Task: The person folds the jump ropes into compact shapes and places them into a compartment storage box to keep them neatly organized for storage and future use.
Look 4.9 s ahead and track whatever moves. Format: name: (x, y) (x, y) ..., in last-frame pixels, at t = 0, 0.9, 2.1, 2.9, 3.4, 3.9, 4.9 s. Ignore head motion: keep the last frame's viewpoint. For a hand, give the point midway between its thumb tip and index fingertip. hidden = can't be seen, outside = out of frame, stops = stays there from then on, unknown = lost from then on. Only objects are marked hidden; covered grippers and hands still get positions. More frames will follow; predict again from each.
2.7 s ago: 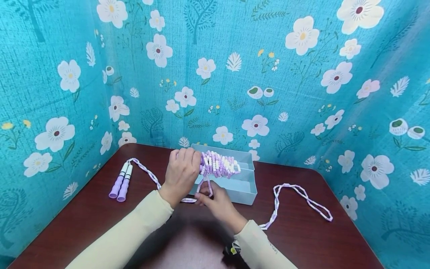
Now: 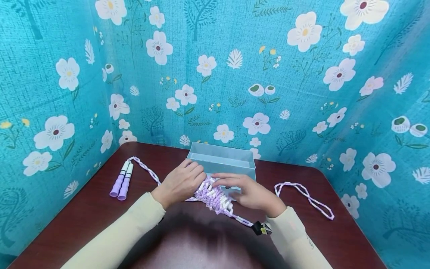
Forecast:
purple and white beaded jump rope: (212, 195) (217, 185) (222, 162) (219, 150) (217, 148) (218, 153) (216, 158)
left hand: (204, 177) (211, 180) (185, 169) (186, 171) stops
right hand: (227, 189) (220, 183) (229, 160) (222, 145) (220, 146) (221, 150) (218, 155)

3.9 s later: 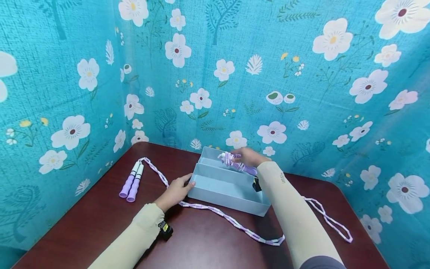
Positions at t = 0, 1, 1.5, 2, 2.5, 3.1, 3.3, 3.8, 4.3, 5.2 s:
purple and white beaded jump rope: (230, 160) (228, 164) (228, 163) (231, 164) (234, 166) (239, 169) stops
left hand: (197, 178) (197, 178) (197, 178) (198, 178) (190, 178) (166, 174) (159, 173) (144, 177) (139, 182) (144, 176)
right hand: (234, 157) (230, 162) (234, 159) (240, 161) (243, 163) (244, 169) (243, 174) (237, 194) (231, 213) (233, 222)

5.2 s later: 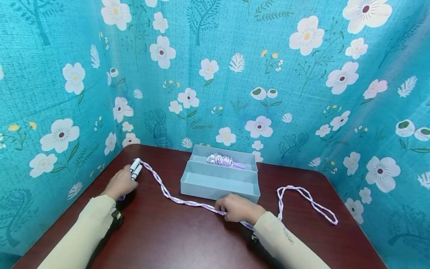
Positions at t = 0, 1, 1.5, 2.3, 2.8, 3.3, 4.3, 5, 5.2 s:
purple and white beaded jump rope with black-striped handles: (205, 206) (196, 206) (195, 205) (205, 185) (215, 162) (212, 164) (220, 201) (224, 204) (224, 197)
left hand: (136, 176) (168, 171) (184, 181) (197, 193) (188, 172) (167, 152) (206, 191) (213, 198) (208, 188)
right hand: (224, 214) (213, 209) (207, 177) (219, 173) (223, 182) (240, 194) (218, 187) (222, 166) (217, 172)

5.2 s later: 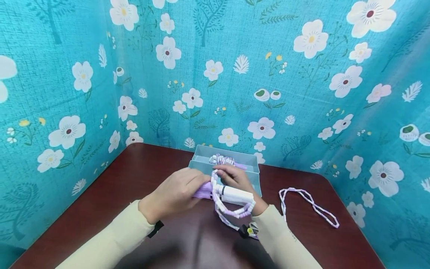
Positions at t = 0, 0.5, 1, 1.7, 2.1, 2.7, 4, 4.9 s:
purple and white beaded jump rope with black-striped handles: (226, 197) (212, 171) (204, 159) (208, 168) (205, 187) (221, 197) (204, 168) (195, 159)
left hand: (211, 187) (200, 167) (191, 157) (196, 167) (201, 182) (206, 191) (192, 161) (185, 155)
right hand: (219, 171) (208, 191) (209, 199) (205, 193) (207, 188) (213, 176) (205, 204) (208, 213)

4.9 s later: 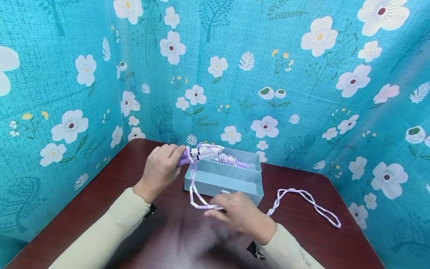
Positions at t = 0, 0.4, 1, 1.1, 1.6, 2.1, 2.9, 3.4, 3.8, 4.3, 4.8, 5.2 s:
purple and white beaded jump rope with black-striped handles: (199, 157) (206, 167) (217, 193) (218, 199) (218, 199) (213, 179) (200, 156) (181, 133) (179, 132) (194, 149) (209, 176) (218, 189)
left hand: (188, 153) (194, 162) (204, 183) (206, 187) (206, 184) (200, 166) (190, 151) (167, 136) (164, 134) (182, 147) (196, 166) (204, 176)
right hand: (211, 212) (218, 180) (228, 149) (231, 149) (232, 157) (216, 182) (188, 201) (197, 223) (207, 208) (218, 193) (224, 169) (231, 154)

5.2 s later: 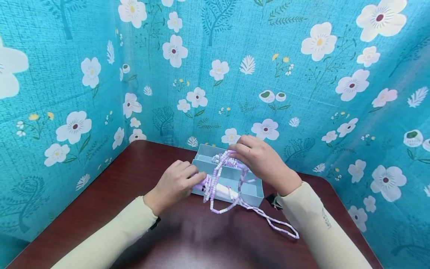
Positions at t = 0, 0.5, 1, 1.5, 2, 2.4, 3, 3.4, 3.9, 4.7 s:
purple and white beaded jump rope with black-striped handles: (219, 190) (217, 178) (199, 147) (178, 130) (193, 141) (190, 137) (171, 128) (198, 141) (197, 133) (195, 144)
left hand: (205, 177) (206, 168) (188, 142) (165, 127) (182, 136) (178, 132) (159, 125) (185, 136) (184, 129) (184, 140)
right hand: (233, 156) (225, 176) (209, 207) (227, 219) (235, 212) (223, 219) (260, 207) (251, 216) (199, 227) (225, 194)

